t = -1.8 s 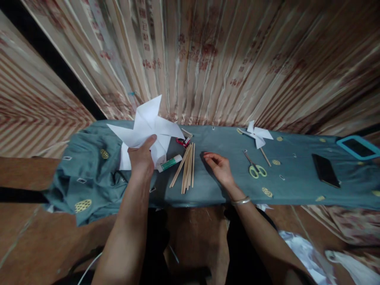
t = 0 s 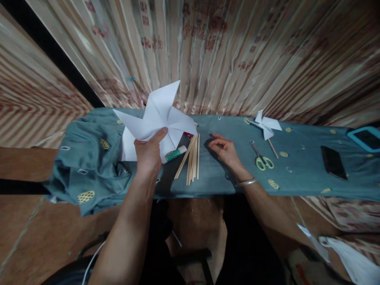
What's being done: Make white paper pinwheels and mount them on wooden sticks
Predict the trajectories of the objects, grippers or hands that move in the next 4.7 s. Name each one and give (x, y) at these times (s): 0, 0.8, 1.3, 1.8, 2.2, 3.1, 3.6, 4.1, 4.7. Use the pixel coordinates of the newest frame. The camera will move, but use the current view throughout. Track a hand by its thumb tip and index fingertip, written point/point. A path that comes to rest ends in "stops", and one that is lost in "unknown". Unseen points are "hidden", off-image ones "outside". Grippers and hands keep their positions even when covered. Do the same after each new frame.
large white paper pinwheel: (160, 125) (216, 138) (219, 139) (223, 143) (237, 147) stops
small metal thumbtack: hidden hidden hidden (258, 156) (245, 156) (244, 155) stops
left hand: (169, 126)/(160, 122) (220, 141)/(212, 139) (222, 143)/(215, 141) (226, 146)/(220, 143) (240, 153)/(234, 148) (240, 155)/(236, 151) stops
right hand: (210, 146)/(208, 147) (243, 160)/(237, 158) (235, 164)/(231, 164) (257, 157)/(254, 158) (246, 157)/(243, 158) stops

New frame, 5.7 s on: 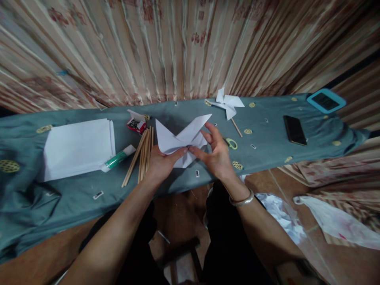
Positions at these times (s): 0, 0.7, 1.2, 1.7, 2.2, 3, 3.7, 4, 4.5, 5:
large white paper pinwheel: (183, 144) (186, 146) (186, 146) (186, 146) (187, 145) (186, 145) (187, 147) (187, 147) (186, 148) (189, 152)
right hand: (189, 148)/(202, 123) (189, 149)/(200, 127) (189, 149)/(198, 128) (188, 150)/(195, 130) (187, 150)/(194, 134) (189, 149)/(195, 133) (188, 150)/(193, 137) (188, 149)/(193, 138) (198, 149)/(196, 139) (190, 157)/(192, 143)

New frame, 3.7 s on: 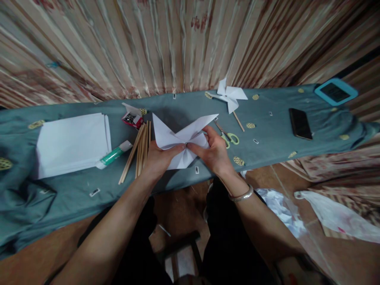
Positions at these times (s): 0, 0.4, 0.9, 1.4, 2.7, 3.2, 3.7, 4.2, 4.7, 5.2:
large white paper pinwheel: (185, 142) (185, 142) (184, 143) (187, 148) (198, 144) (217, 166) (218, 159) (215, 160) (214, 162) (207, 154)
small metal thumbtack: (186, 145) (186, 145) (186, 145) (188, 151) (199, 146) hidden hidden hidden hidden (201, 157)
thin wooden stick: hidden hidden hidden hidden (154, 149) (186, 146) (198, 147) (199, 149) stops
left hand: (186, 144)/(178, 139) (185, 145)/(177, 137) (186, 146)/(180, 139) (189, 150)/(184, 146) (157, 142)/(157, 145) (181, 153)/(184, 150) (186, 158)/(189, 161) (186, 162)/(186, 168) (185, 164)/(186, 169) (182, 162)/(180, 169)
right hand: (186, 145)/(192, 131) (186, 145)/(191, 133) (196, 145)/(194, 134) (189, 153)/(191, 138) (200, 147)/(205, 135) (223, 162)/(238, 133) (228, 153)/(255, 121) (225, 154)/(246, 124) (222, 155)/(239, 126) (220, 153)/(225, 131)

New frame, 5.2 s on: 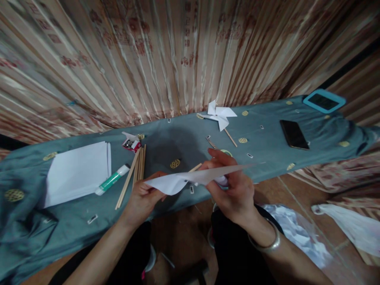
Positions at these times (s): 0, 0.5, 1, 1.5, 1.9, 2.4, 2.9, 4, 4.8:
large white paper pinwheel: (191, 178) (194, 163) (192, 163) (191, 162) (188, 164) (184, 164) (173, 166) stops
small metal thumbtack: (186, 181) (195, 166) (192, 167) (190, 165) (188, 167) (185, 166) (175, 170) stops
thin wooden stick: (187, 173) (177, 179) (175, 179) (174, 178) (170, 182) (165, 180) hidden (120, 196) (120, 195)
left hand: (172, 186)/(171, 192) (176, 184)/(178, 180) (172, 184)/(176, 180) (171, 184)/(174, 180) (169, 186)/(173, 182) (166, 185)/(168, 181) (172, 179)/(170, 170) (169, 171)/(163, 169) (168, 170)/(163, 171)
right hand: (205, 175)/(206, 156) (196, 167)/(199, 158) (192, 167)/(197, 158) (190, 166)/(197, 156) (189, 168)/(195, 154) (185, 168)/(190, 157) (176, 170)/(181, 160) (173, 171)/(178, 162) (175, 171)/(176, 167)

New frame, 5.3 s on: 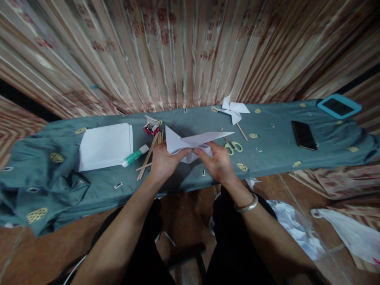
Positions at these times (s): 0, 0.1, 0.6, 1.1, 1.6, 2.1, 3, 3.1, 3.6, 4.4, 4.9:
large white paper pinwheel: (192, 146) (192, 146) (190, 147) (191, 149) (191, 149) (191, 147) (187, 141) (183, 134) (166, 117) (185, 107) (186, 110)
small metal thumbtack: (192, 149) (192, 149) (191, 151) (191, 152) (191, 152) (192, 151) (188, 142) (184, 135) (166, 117) (185, 107) (187, 111)
thin wooden stick: (148, 165) (148, 166) (146, 167) (146, 167) (148, 167) (149, 167) (163, 162) (164, 162) (172, 159) (184, 147) (185, 147)
left hand: (189, 150)/(183, 147) (190, 150)/(183, 147) (188, 150)/(182, 150) (188, 152)/(181, 152) (189, 152)/(183, 152) (187, 152)/(182, 148) (186, 151)/(180, 144) (182, 144)/(176, 139) (172, 132)/(165, 131) (188, 145)/(186, 142) (189, 145)/(187, 143)
right hand: (195, 150)/(193, 147) (195, 150)/(192, 146) (193, 151)/(191, 148) (193, 153)/(190, 149) (194, 152)/(191, 150) (193, 151)/(191, 148) (199, 146)/(201, 131) (202, 141)/(207, 126) (169, 167)/(169, 165) (182, 157)/(180, 157) (202, 138)/(200, 137)

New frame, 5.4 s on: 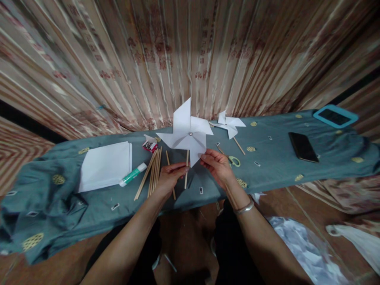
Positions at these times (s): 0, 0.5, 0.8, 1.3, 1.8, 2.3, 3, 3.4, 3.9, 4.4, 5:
thin wooden stick: (187, 168) (186, 169) (188, 174) (185, 167) (186, 172) (186, 170) (188, 175) (187, 173) (187, 172) (187, 174) (189, 177)
left hand: (191, 168)/(189, 164) (190, 168)/(188, 164) (192, 172)/(190, 166) (188, 168)/(186, 164) (191, 169)/(190, 165) (189, 170)/(187, 166) (190, 173)/(190, 168) (191, 172)/(190, 167) (191, 172)/(189, 167) (191, 173)/(190, 168) (193, 175)/(192, 169)
right hand: (201, 156)/(202, 153) (211, 149)/(208, 154) (219, 147)/(221, 137) (206, 155)/(202, 155) (188, 165)/(189, 173) (217, 149)/(217, 141) (211, 149)/(210, 140) (209, 150)/(207, 146) (205, 155)/(204, 160) (192, 164)/(191, 168) (216, 148)/(214, 144)

